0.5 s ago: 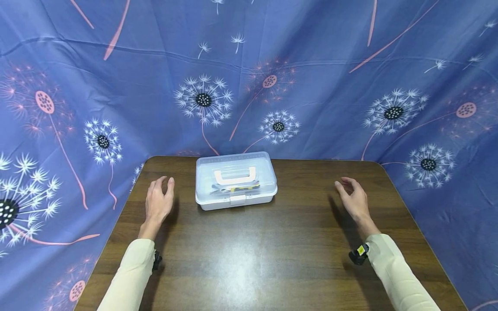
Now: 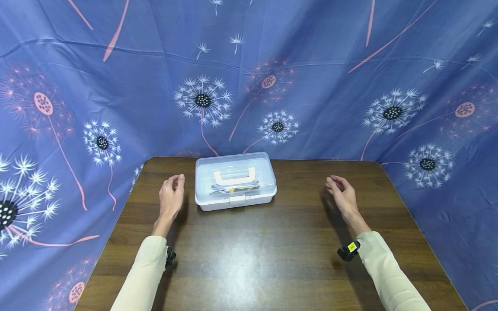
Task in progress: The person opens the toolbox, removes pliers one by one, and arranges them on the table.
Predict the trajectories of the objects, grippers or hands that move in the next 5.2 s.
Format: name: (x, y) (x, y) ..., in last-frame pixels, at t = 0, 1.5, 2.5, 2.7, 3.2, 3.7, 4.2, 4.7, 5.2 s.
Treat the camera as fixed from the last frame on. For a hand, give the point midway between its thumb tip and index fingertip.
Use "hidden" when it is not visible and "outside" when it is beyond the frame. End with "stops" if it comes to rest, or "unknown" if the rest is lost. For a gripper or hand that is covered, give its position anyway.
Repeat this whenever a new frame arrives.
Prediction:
clear-lidded white plastic toolbox: (236, 181) (242, 182) (261, 184) (263, 184) (263, 184) (263, 184) (266, 190) (267, 194) (269, 201)
left hand: (183, 176) (207, 175) (228, 175) (230, 174) (231, 169) (232, 169) (233, 173) (234, 178) (234, 186)
right hand: (336, 178) (305, 178) (307, 174) (308, 173) (305, 171) (304, 171) (308, 176) (311, 181) (313, 188)

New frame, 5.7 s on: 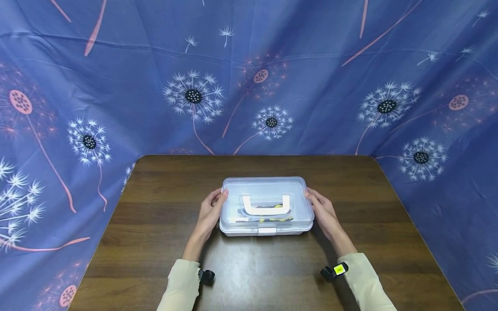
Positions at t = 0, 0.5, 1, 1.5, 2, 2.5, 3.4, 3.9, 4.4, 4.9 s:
right hand: (311, 192) (313, 198) (315, 201) (321, 219) (318, 241) (289, 246) (274, 246) (274, 252) (277, 261) (277, 259)

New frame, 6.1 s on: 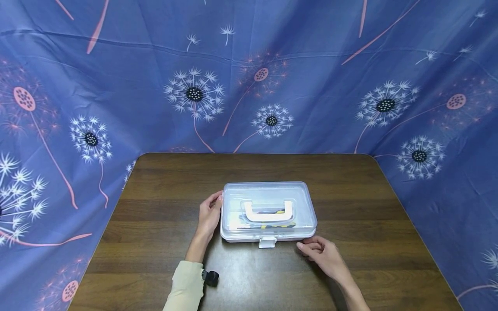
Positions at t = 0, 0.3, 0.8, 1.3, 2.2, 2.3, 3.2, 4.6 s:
clear-lidded white plastic toolbox: (268, 213) (268, 213) (268, 213) (269, 211) (268, 210) (268, 210) (268, 204) (267, 200)
right hand: (306, 246) (313, 231) (315, 231) (322, 225) (323, 203) (324, 200) (324, 171) (309, 165)

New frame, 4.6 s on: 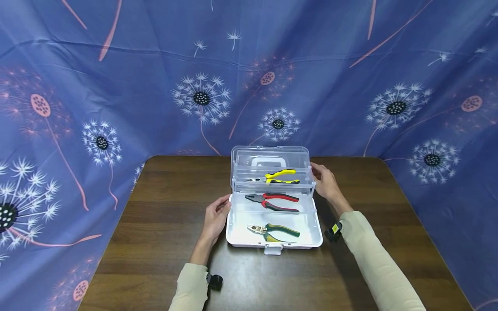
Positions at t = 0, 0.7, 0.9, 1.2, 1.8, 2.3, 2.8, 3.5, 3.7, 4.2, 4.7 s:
yellow-handled needle-nose pliers: (273, 178) (273, 178) (273, 178) (273, 178) (273, 178) (273, 178) (270, 171) (269, 170) (269, 170) (272, 165) (291, 157)
right hand: (316, 169) (311, 175) (312, 175) (315, 171) (310, 154) (287, 162) (275, 170) (271, 170) (272, 171) (274, 165) (295, 154)

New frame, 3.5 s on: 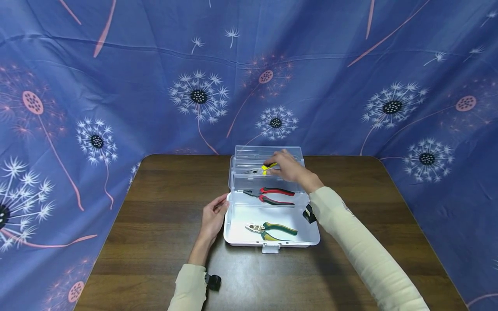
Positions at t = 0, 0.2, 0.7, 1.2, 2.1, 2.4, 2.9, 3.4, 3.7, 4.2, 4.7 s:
yellow-handled needle-nose pliers: (268, 169) (268, 169) (270, 164) (290, 156) (331, 171) (335, 182) (332, 201) (327, 208) (326, 209) (329, 211) (332, 214)
right hand: (269, 169) (270, 170) (272, 164) (293, 153) (337, 168) (342, 181) (339, 199) (334, 207) (334, 209) (337, 210) (340, 198)

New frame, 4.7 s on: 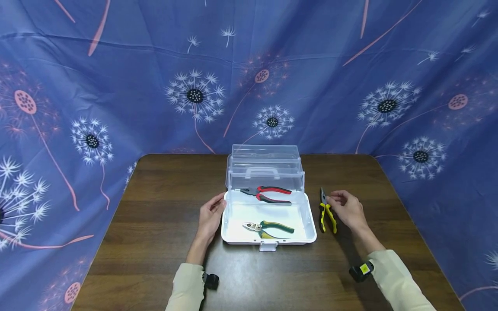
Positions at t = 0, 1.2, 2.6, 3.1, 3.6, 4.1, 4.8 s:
red-handled combination pliers: (264, 194) (264, 194) (259, 195) (267, 185) (282, 180) (303, 183) (335, 194)
right hand: (336, 197) (283, 187) (260, 198) (266, 189) (282, 178) (305, 177) (339, 189)

